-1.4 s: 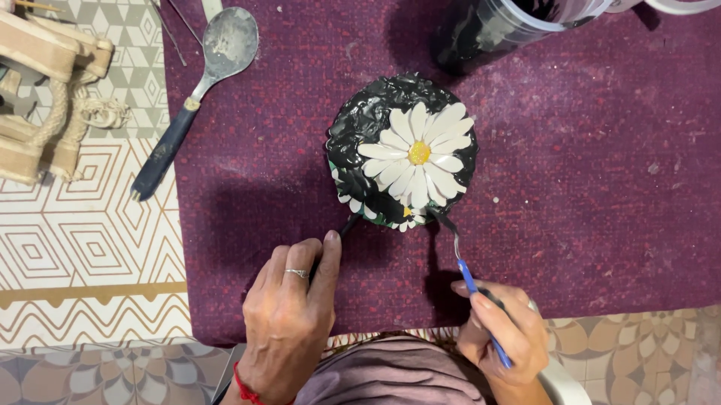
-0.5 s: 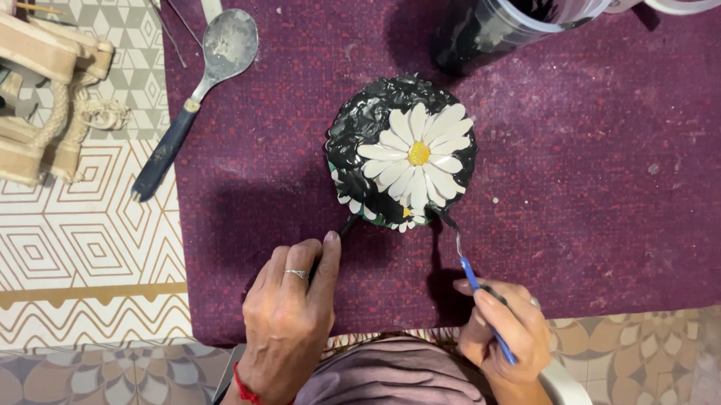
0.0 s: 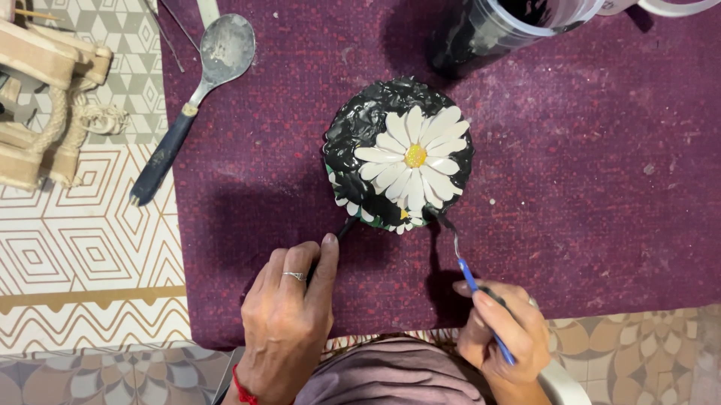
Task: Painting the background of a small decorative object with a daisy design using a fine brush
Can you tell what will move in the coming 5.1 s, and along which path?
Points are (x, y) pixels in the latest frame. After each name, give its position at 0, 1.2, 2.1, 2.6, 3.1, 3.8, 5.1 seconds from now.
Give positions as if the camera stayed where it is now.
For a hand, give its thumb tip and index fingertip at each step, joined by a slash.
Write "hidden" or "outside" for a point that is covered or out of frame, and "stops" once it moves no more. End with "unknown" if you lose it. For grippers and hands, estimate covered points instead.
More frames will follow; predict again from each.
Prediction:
right hand: (478, 309)/(481, 300) (473, 307)/(474, 303) (476, 300)/(469, 303) (470, 305)/(462, 302) (473, 302)/(465, 303) (472, 316)/(476, 308) (474, 324)/(480, 312)

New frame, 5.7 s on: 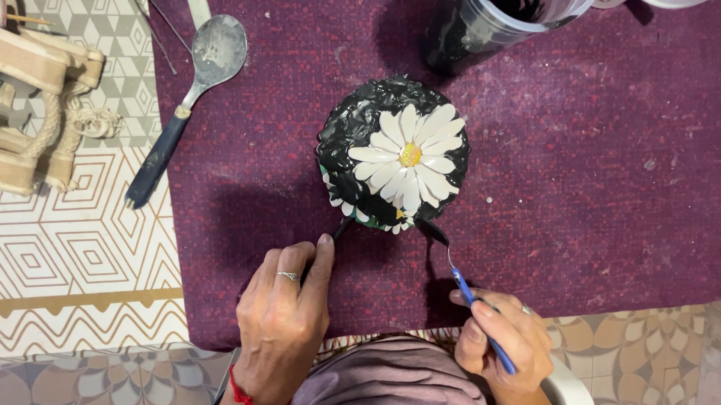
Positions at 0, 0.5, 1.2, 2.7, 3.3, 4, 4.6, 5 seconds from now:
blue-handled palette knife: (463, 287) (468, 278) (466, 283) (448, 283) (457, 283) outside outside outside
right hand: (475, 324)/(482, 310) (478, 312)/(487, 304) (474, 318)/(483, 306) (462, 316)/(461, 306) (476, 318)/(476, 311) outside outside outside

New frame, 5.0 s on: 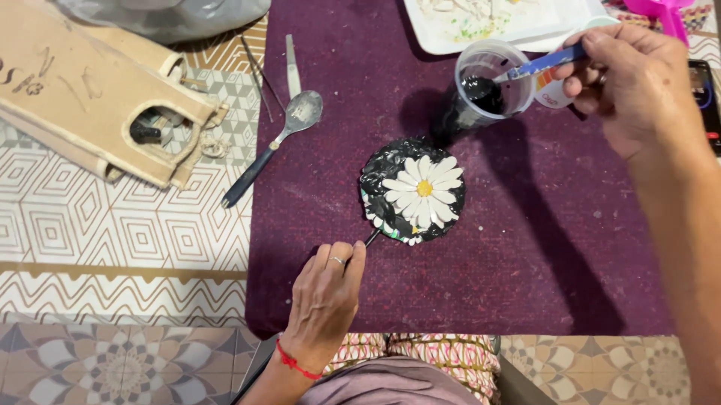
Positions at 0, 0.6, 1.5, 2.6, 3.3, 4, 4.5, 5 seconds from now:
blue-handled palette knife: (526, 69) (579, 90) (494, 93) (498, 199) (443, 242) stops
right hand: (581, 37)/(573, 48) (627, 98)/(625, 88) (514, 60)/(507, 66) (537, 199)/(534, 196) (475, 256)/(470, 248) (471, 257)/(467, 249) (476, 259)/(472, 250) (479, 261)/(474, 251)

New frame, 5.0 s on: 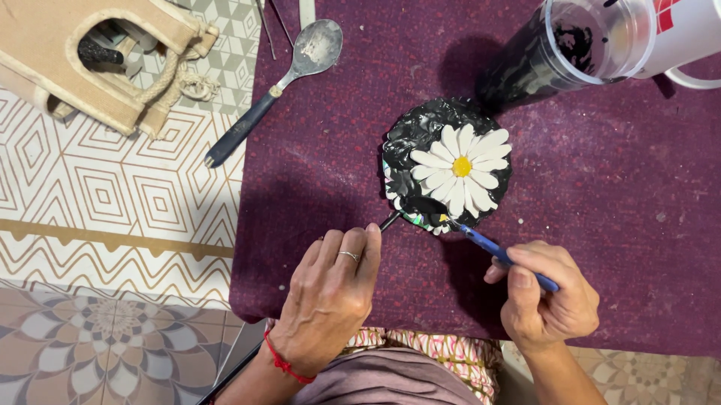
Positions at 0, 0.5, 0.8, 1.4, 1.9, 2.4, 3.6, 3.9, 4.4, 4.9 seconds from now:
blue-handled palette knife: (480, 240) (477, 238) (484, 242) (488, 245) (489, 246) (491, 247) (497, 251) stops
right hand: (523, 266)/(517, 253) (517, 260)/(511, 249) (527, 267)/(517, 255) (539, 271)/(527, 260) (543, 278)/(533, 264) (544, 279)/(532, 267) (549, 280)/(540, 269) (560, 276)/(548, 265) (558, 279)/(547, 269) (553, 272)/(540, 262)

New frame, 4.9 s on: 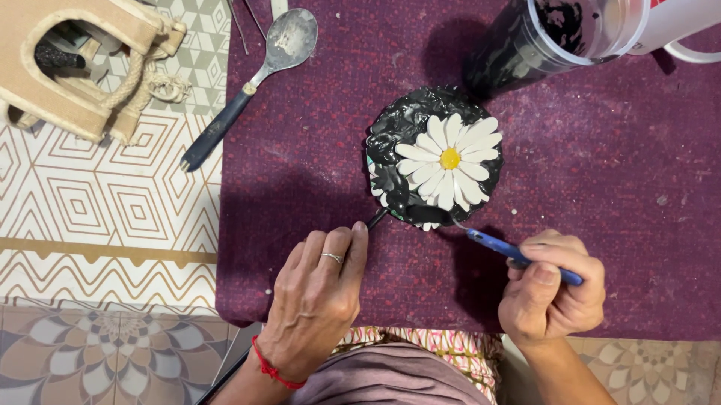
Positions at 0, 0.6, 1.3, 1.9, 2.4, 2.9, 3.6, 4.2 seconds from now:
blue-handled palette knife: (493, 244) (506, 247) (505, 246) (709, 133) (574, 9) (596, 3) outside (527, 247)
left hand: (348, 250)/(360, 223) (346, 249)/(360, 223) (344, 250)/(361, 223) (337, 253)/(361, 225) (331, 254)/(360, 228) (340, 252)/(361, 225) (328, 255)/(360, 227) (333, 249)/(362, 226)
right hand: (547, 266)/(534, 255) (567, 273)/(551, 259) (566, 269)/(547, 255) outside outside outside outside (593, 274)/(576, 260)

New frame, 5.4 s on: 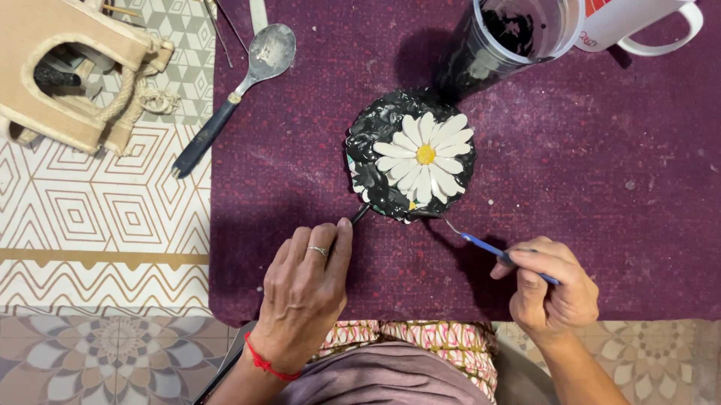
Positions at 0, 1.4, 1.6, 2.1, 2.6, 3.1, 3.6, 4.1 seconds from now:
blue-handled palette knife: (482, 244) (494, 242) (494, 242) (530, 246) (498, 234) (491, 229) stops
left hand: (319, 255)/(345, 221) (321, 250)/(345, 221) (319, 251)/(344, 220) (321, 253)/(345, 221) (327, 246)/(345, 220) (336, 241)/(345, 221) stops
right hand: (530, 269)/(519, 257) (545, 268)/(534, 255) (545, 267)/(534, 254) (592, 266)/(583, 259) (559, 239)/(541, 232) (548, 230)/(534, 226) (557, 239)/(540, 234) (551, 237)/(538, 232)

